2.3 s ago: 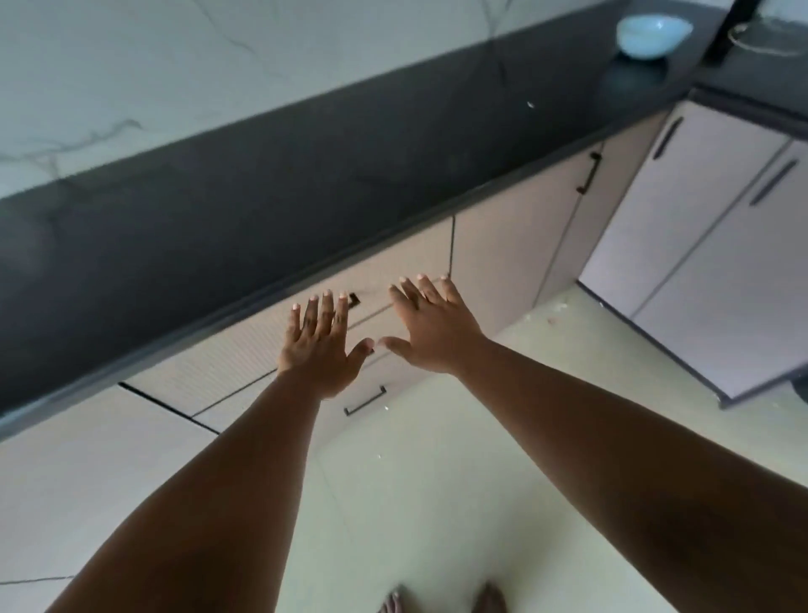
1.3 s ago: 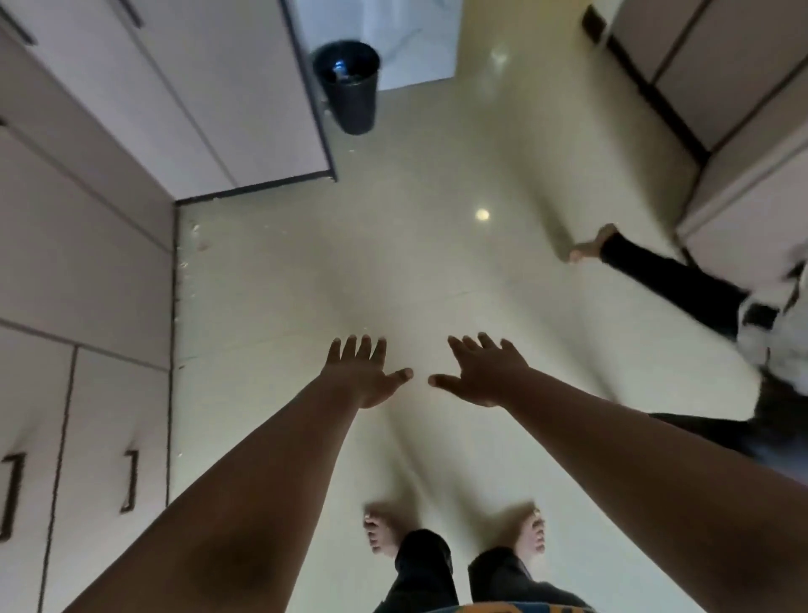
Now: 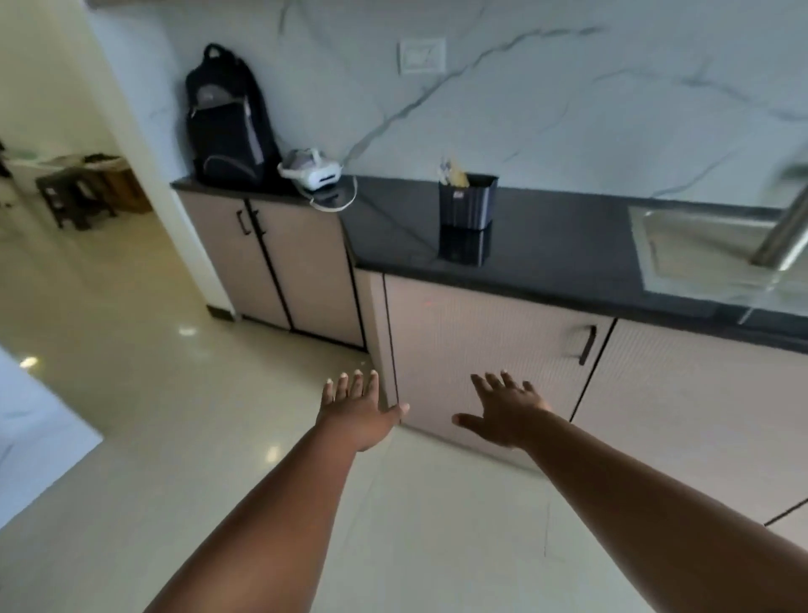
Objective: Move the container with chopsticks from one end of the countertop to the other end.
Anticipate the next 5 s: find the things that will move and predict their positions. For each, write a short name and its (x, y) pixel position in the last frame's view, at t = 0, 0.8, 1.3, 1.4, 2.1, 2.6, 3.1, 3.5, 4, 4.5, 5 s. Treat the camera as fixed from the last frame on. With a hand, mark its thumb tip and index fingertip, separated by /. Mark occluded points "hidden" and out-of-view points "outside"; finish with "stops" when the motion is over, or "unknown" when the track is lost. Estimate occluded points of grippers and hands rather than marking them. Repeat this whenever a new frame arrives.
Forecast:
dark gray ribbed chopstick container: (467, 204) (467, 204) (467, 204) (467, 204) (463, 204) (457, 205) (406, 226) (319, 358) outside hidden hidden
left hand: (406, 403)/(373, 368) (446, 243)/(420, 225) (442, 200)/(420, 193) (442, 190)/(421, 188) (444, 196)/(449, 196) (436, 219)/(442, 212) (387, 241)/(396, 231) (319, 380)/(312, 360) outside unknown
right hand: (453, 415)/(473, 368) (478, 232)/(496, 209) (475, 200)/(495, 176) (475, 192)/(498, 171) (486, 208)/(504, 189) (470, 205)/(475, 187) (413, 226)/(405, 210) (329, 341)/(298, 327) outside unknown

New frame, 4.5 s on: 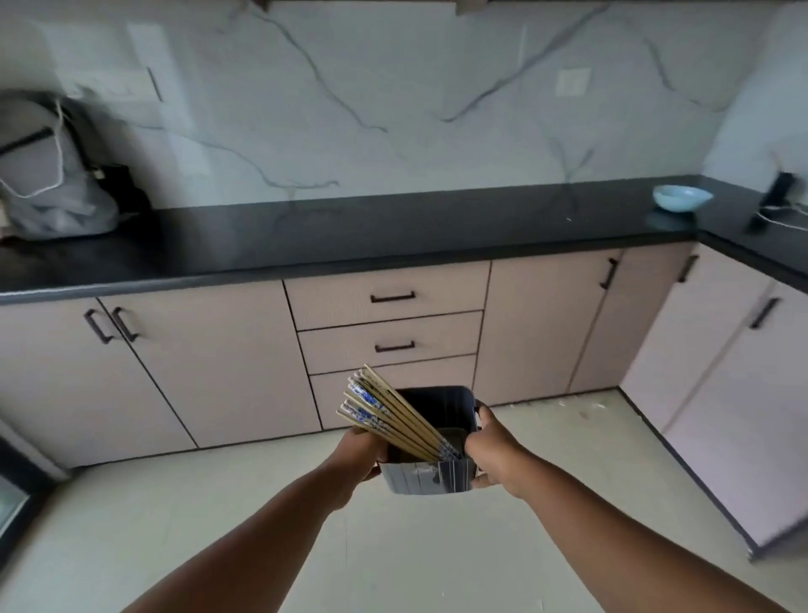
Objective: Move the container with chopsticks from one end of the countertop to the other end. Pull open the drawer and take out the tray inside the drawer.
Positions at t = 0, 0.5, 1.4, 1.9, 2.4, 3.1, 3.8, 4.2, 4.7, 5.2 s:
dark gray ribbed chopstick container: (428, 445) (394, 301) (380, 220) stops
beige drawer with black handle: (391, 296) (391, 296) (391, 296) (391, 296) (391, 296) (391, 296) (391, 282) (397, 297) (396, 311) (382, 262)
left hand: (387, 441)/(400, 431) (366, 307)/(374, 293) (360, 217)/(368, 210) (353, 208)/(345, 216) (343, 250)/(329, 241) (343, 249)/(327, 238) (344, 252)/(330, 244) (345, 252)/(331, 243) (345, 250)/(330, 243) (365, 256)/(366, 248)
right hand: (472, 442)/(470, 400) (425, 297)/(420, 276) (403, 218)/(405, 211) (402, 191)/(396, 211) (398, 253)/(401, 246) (394, 305)/(391, 305) (389, 308)/(393, 314) (402, 340)/(391, 342) (400, 375)/(399, 367) (411, 288)/(412, 294)

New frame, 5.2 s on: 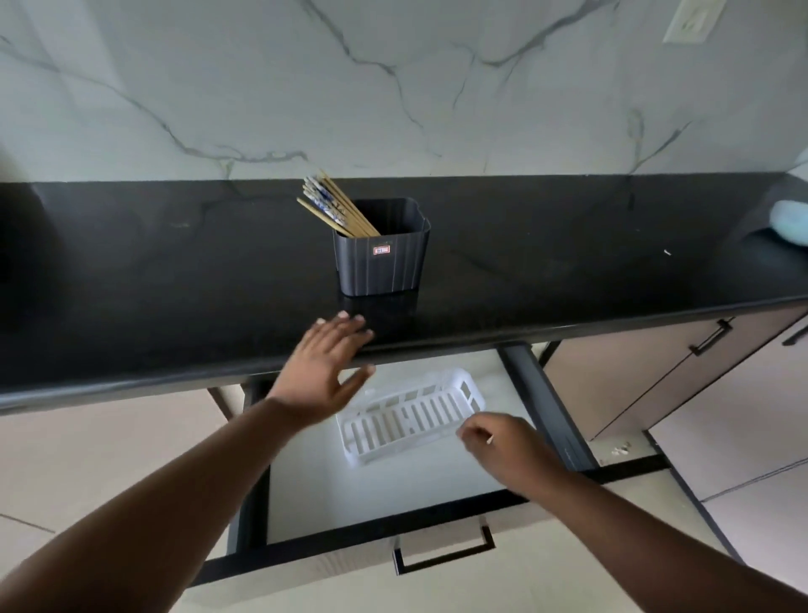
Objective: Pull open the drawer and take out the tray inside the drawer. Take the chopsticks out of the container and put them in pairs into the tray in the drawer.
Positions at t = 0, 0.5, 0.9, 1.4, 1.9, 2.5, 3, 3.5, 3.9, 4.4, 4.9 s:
dark gray ribbed chopstick container: (381, 250) (381, 250) (381, 250) (381, 250) (386, 245) (391, 268) (390, 277) stops
white slotted plastic tray: (410, 416) (411, 417) (420, 439) stops
pair of blue-patterned wooden chopsticks: hidden hidden hidden hidden hidden hidden hidden (339, 232) (357, 223) (416, 87) (426, 120)
left hand: (370, 365)/(369, 330) (330, 386)/(323, 406) (332, 404)/(341, 432) (377, 376)/(359, 380) (349, 218)/(341, 229) (361, 249)/(359, 250) (351, 278)/(313, 248) (334, 294)/(289, 267) (328, 261)/(297, 232) (370, 121)/(400, 35) (405, 162)/(425, 161)
right hand: (461, 432)/(459, 442) (461, 369)/(475, 362) (473, 392)/(472, 406) (467, 367)/(478, 372) (418, 223)/(439, 206) (417, 256)/(421, 254) (364, 236)/(365, 229) (320, 251)/(333, 249) (339, 225)/(372, 219) outside/(404, 6) (414, 27)/(416, 40)

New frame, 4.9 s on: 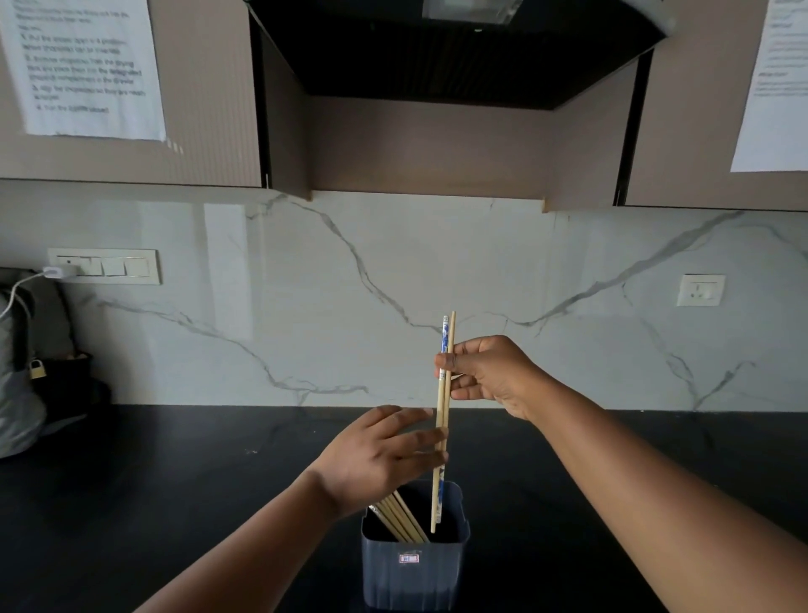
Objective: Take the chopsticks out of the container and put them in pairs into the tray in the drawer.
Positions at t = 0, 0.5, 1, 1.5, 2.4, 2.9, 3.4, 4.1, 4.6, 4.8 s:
pair of blue-patterned wooden chopsticks: (443, 418) (440, 436) (421, 425) (416, 439) (412, 513) outside outside outside outside outside
left hand: (425, 452)/(442, 451) (429, 454)/(450, 455) (413, 370)/(414, 374) (433, 404)/(426, 407) (407, 458)/(401, 474) (352, 564)/(332, 525) (353, 581)/(334, 537) stops
right hand: (433, 358)/(436, 362) (434, 366)/(436, 370) (439, 370)/(441, 374) (414, 377)/(418, 380) (409, 524)/(411, 523) outside outside outside (387, 513)/(384, 513) (383, 507)/(386, 501)

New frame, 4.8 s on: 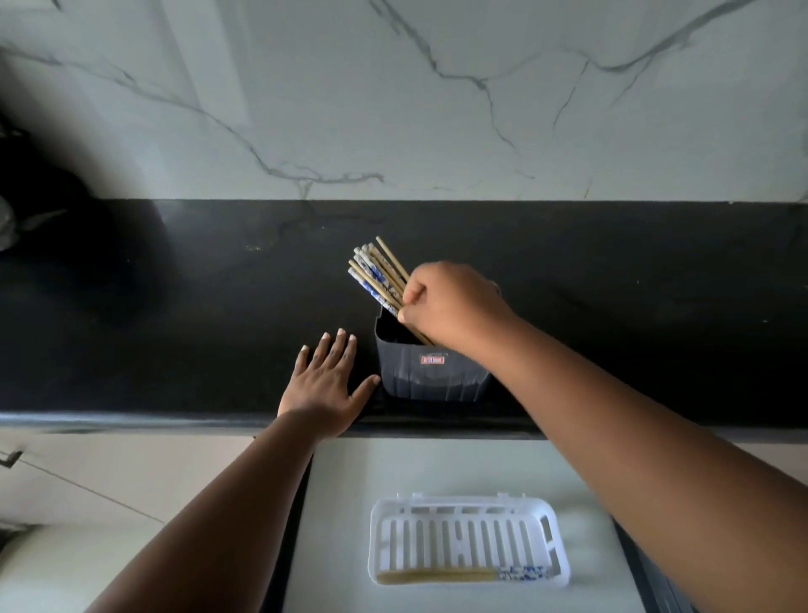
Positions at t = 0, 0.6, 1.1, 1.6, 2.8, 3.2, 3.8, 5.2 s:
pair of blue-patterned wooden chopsticks: hidden (401, 305) (493, 178) (471, 184) (453, 190) (447, 193) (440, 224) (460, 559)
left hand: (373, 373)/(351, 331) (373, 373)/(350, 330) (373, 177)/(365, 159) (467, 110)/(486, 105) (464, 96)/(489, 80) (441, 111)/(458, 97) (437, 143)/(455, 133) (351, 370)/(318, 339)
right hand: (401, 309)/(405, 303) (412, 309)/(416, 301) (483, 148)/(492, 159) (487, 116)/(491, 122) (487, 184)/(439, 116) (439, 210)/(441, 207) (425, 252)/(426, 250) (480, 558)/(476, 558)

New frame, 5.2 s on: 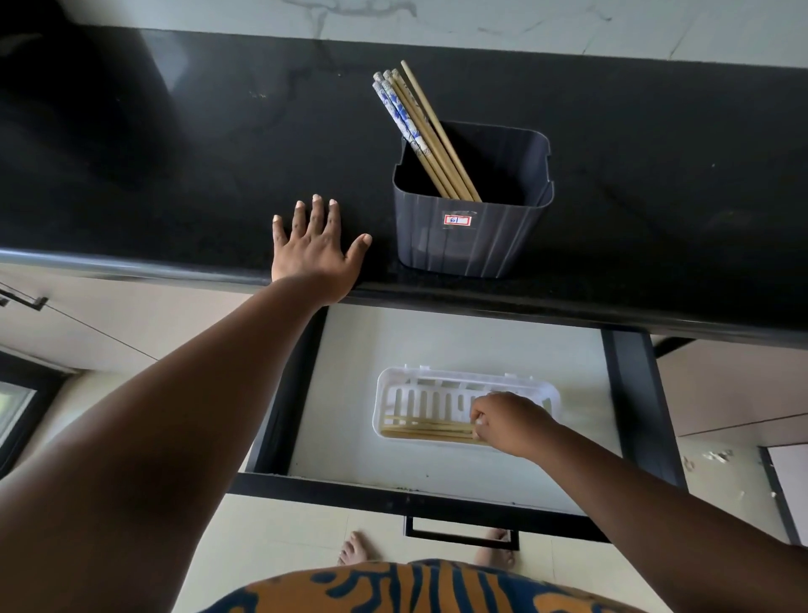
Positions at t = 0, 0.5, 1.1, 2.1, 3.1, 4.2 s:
pair of blue-patterned wooden chopsticks: hidden hidden hidden (433, 154) outside outside
left hand: (364, 234)/(330, 199) (365, 232)/(332, 197) (366, 237)/(338, 192) (367, 235)/(339, 189) (426, 26)/outside outside
right hand: (479, 425)/(475, 426) (481, 411)/(475, 410) (460, 134)/(457, 126) (428, 167)/(452, 171) outside outside

